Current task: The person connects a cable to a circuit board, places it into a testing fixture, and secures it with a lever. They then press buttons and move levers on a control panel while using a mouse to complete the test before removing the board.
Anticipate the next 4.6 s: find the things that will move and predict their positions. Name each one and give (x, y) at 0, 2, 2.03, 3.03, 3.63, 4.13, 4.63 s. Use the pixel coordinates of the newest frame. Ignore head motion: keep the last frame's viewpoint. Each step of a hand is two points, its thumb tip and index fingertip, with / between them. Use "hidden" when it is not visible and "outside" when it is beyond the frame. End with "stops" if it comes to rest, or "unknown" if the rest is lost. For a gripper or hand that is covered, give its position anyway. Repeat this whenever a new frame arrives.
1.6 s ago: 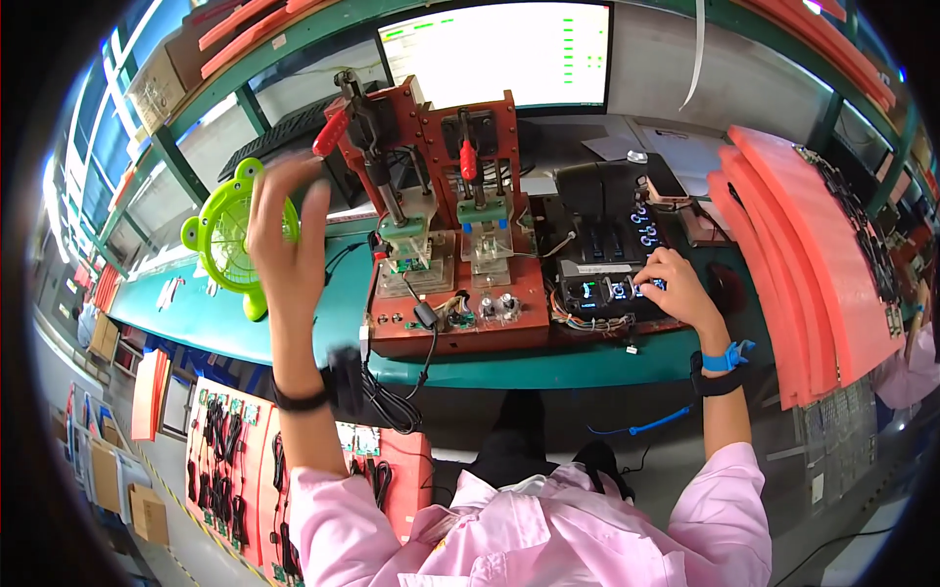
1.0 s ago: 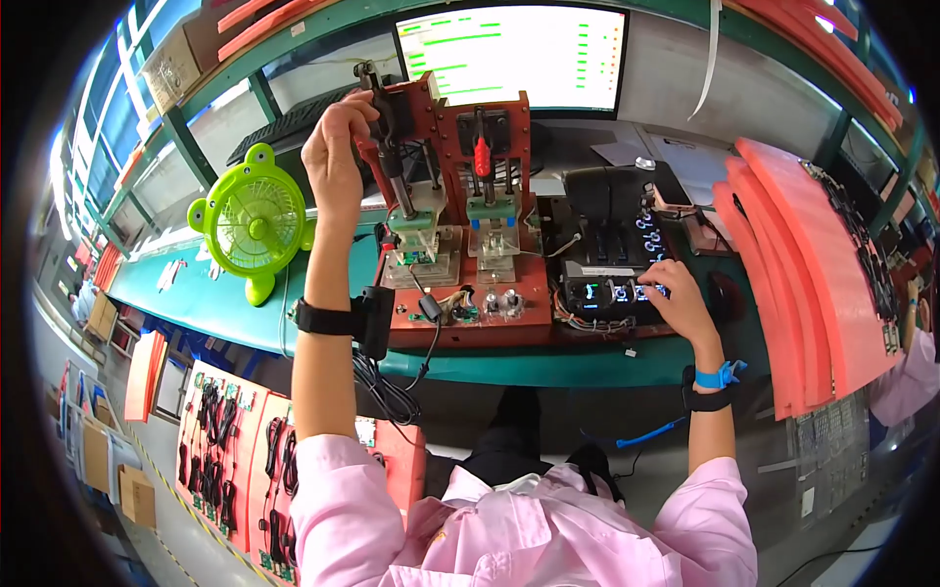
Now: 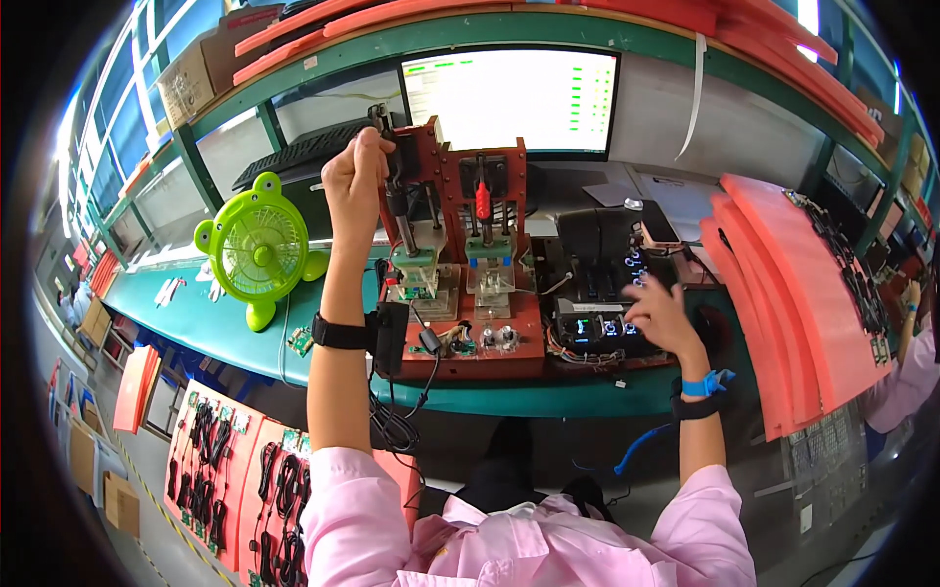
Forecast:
coiled black USB cable with circuit board: (392, 426) (400, 425) (402, 424) (377, 414) stops
left hand: (368, 133)/(384, 164) (383, 379)/(366, 397) (383, 378)/(366, 397) (524, 396)/(503, 409) stops
right hand: (639, 319)/(637, 312) (478, 419)/(478, 417) (478, 419)/(477, 418) (625, 337)/(628, 338) (622, 313)/(630, 312) (644, 325)/(651, 324) (661, 306)/(661, 282)

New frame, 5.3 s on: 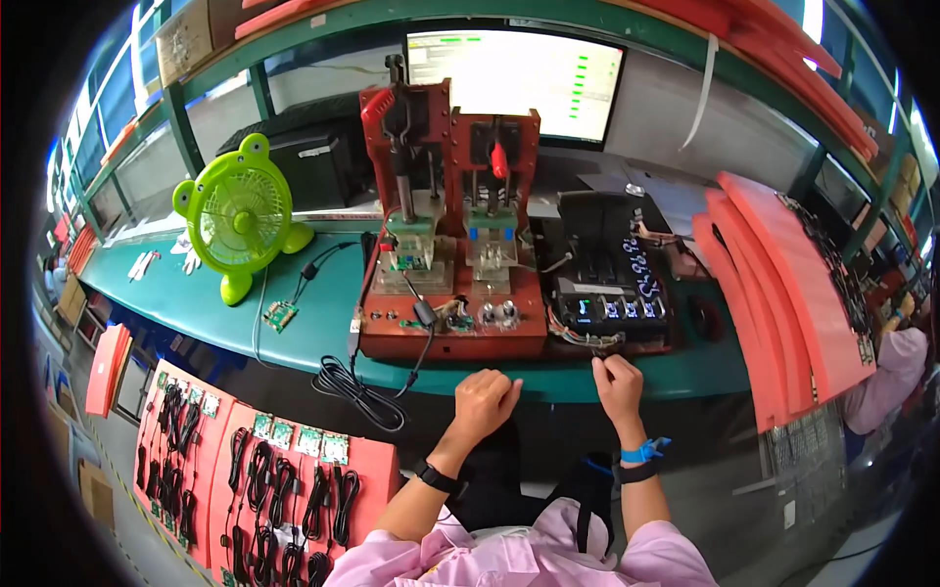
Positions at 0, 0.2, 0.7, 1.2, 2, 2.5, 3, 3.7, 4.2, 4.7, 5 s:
red-handled toggle clamp lever: (378, 107) (378, 107) (378, 107) (378, 107) (378, 107) (378, 107) (378, 107) (378, 107) (378, 107) (354, 51) (384, 90)
coiled black USB cable with circuit board: (358, 393) (358, 393) (358, 393) (379, 410) (434, 405) stops
left hand: (521, 384)/(502, 397) (521, 388)/(503, 401) (476, 401)/(455, 414) (364, 362)/(352, 361) (512, 458)/(500, 453) (523, 437)/(526, 445) (546, 424)/(547, 435) (515, 491)/(515, 482) (346, 192)/(351, 154) (352, 4)/(351, 13) (361, 97)/(378, 92)
right hand: (597, 362)/(608, 376) (603, 357)/(612, 373) (602, 356)/(613, 373) (608, 362)/(621, 379) (581, 448)/(590, 457) (559, 520)/(563, 517) (563, 525)/(566, 512) (626, 475)/(627, 469) (584, 380)/(587, 379) (546, 383)/(550, 384) (544, 386)/(548, 386)

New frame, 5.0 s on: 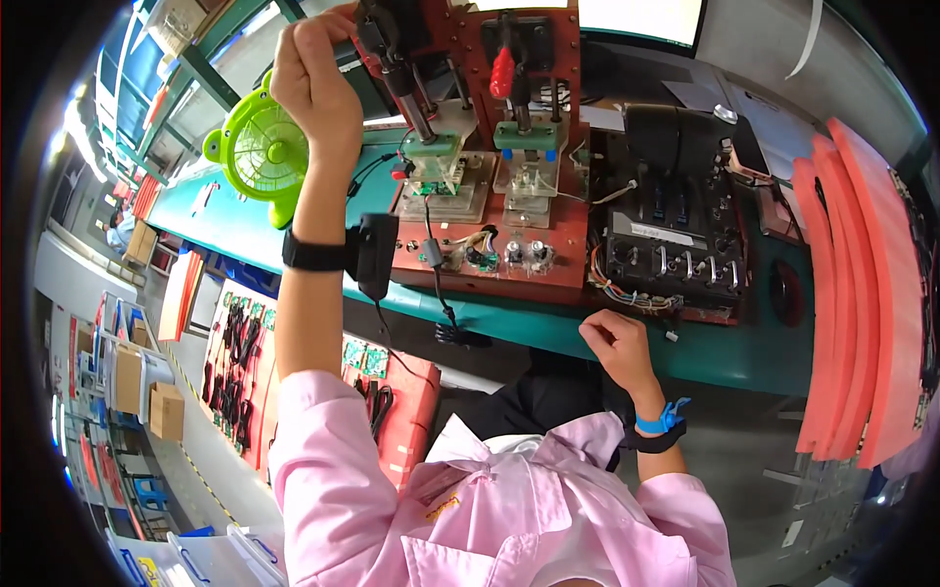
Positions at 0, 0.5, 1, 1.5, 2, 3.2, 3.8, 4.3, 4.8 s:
red-handled toggle clamp lever: (341, 18) (342, 37) stops
coiled black USB cable with circuit board: (461, 336) (461, 336) (412, 353) (390, 330) stops
left hand: (311, 36)/(341, 19) (457, 355)/(475, 378) (385, 350)/(386, 331) (370, 316)/(361, 284) (395, 294)/(382, 280) (407, 243)/(403, 235) (403, 247)/(402, 244) (415, 239)/(407, 238) (418, 250)/(422, 244)
right hand: (585, 332)/(589, 332) (555, 328)/(560, 329) (439, 369)/(431, 336) (417, 361)/(411, 338) (418, 362)/(413, 358) (480, 321)/(481, 330) stops

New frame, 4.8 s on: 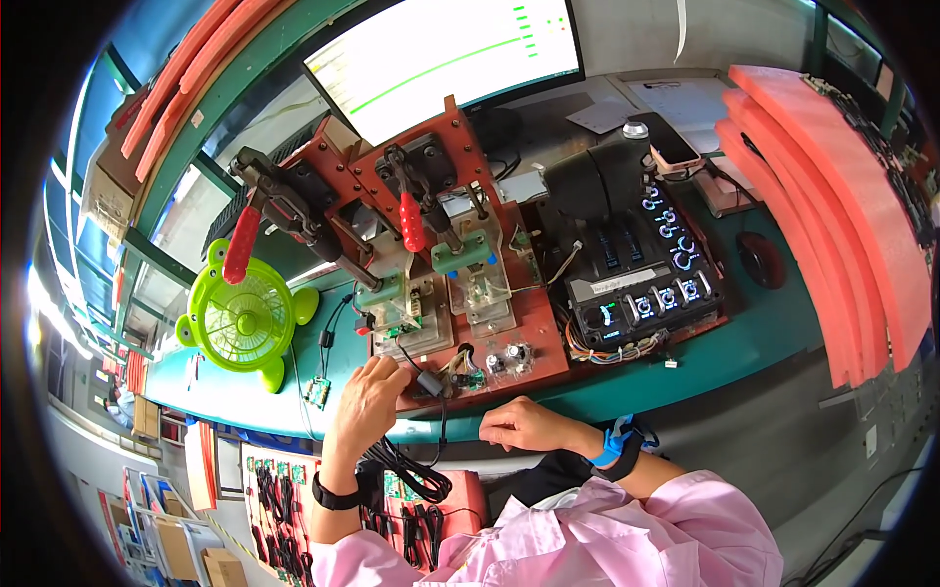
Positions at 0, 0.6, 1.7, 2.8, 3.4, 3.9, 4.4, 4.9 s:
left hand: (400, 390)/(401, 384) (404, 376)/(393, 387) (403, 400)/(393, 377) (539, 433)/(532, 431) (553, 403)/(543, 409) (428, 458)/(422, 456) (404, 388)/(408, 358) (418, 415)/(424, 388)
right hand: (483, 436)/(490, 440) (486, 436)/(492, 438) (657, 294)/(655, 289) (699, 295)/(698, 264) (672, 253)/(663, 209) (513, 381)/(507, 364) (457, 441)/(452, 417) (467, 414)/(446, 380)

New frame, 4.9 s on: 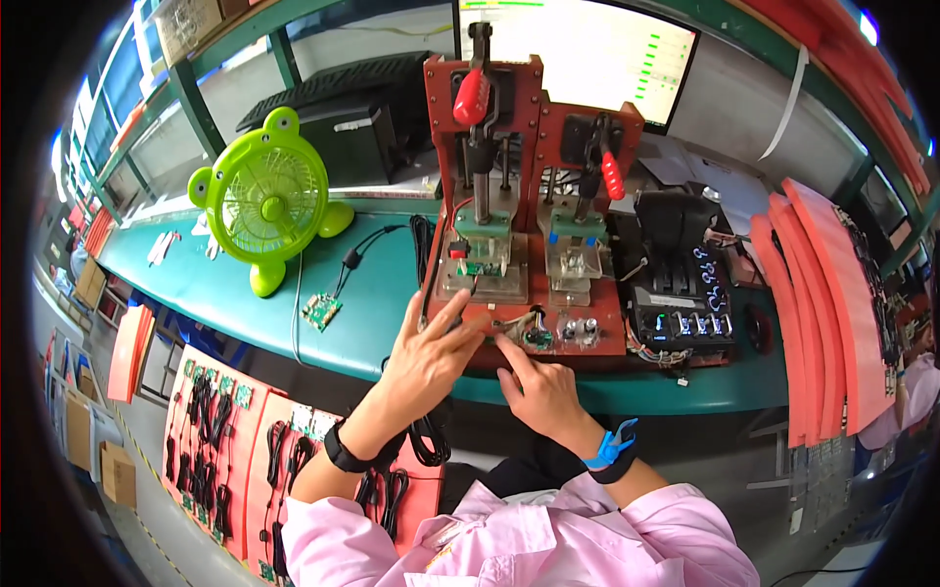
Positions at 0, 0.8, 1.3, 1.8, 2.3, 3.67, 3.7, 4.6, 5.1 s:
left hand: (461, 361)/(478, 335) (534, 331)/(526, 322) (520, 342)/(520, 328) (482, 345)/(490, 314) (514, 346)/(514, 304) (570, 367)/(576, 310) (572, 369)/(581, 312) (593, 394)/(569, 400) (595, 395)/(566, 401)
right hand: (505, 375)/(501, 334) (554, 389)/(549, 384) (552, 393)/(549, 388) (551, 370)/(548, 339) (554, 372)/(545, 345) (568, 387)/(561, 379) (567, 387)/(560, 379) (599, 315)/(602, 305) (582, 310)/(585, 310)

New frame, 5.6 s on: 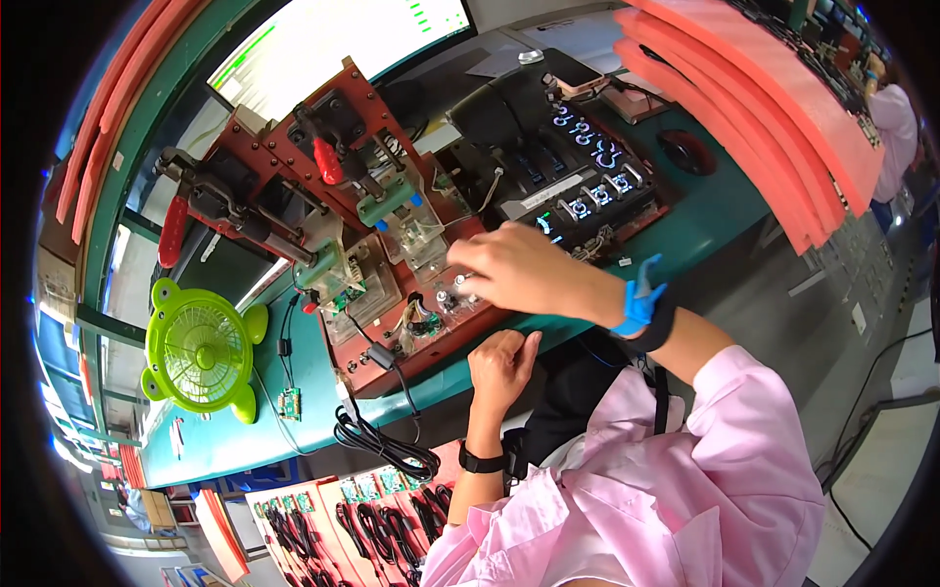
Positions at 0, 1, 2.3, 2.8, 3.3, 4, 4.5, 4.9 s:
right hand: (469, 276)/(475, 262) (503, 214)/(515, 202) (552, 227)/(559, 220) (540, 230)/(542, 223) (575, 206)/(583, 205) (621, 173)/(616, 164) (618, 159)/(615, 153) (594, 145)/(603, 141)

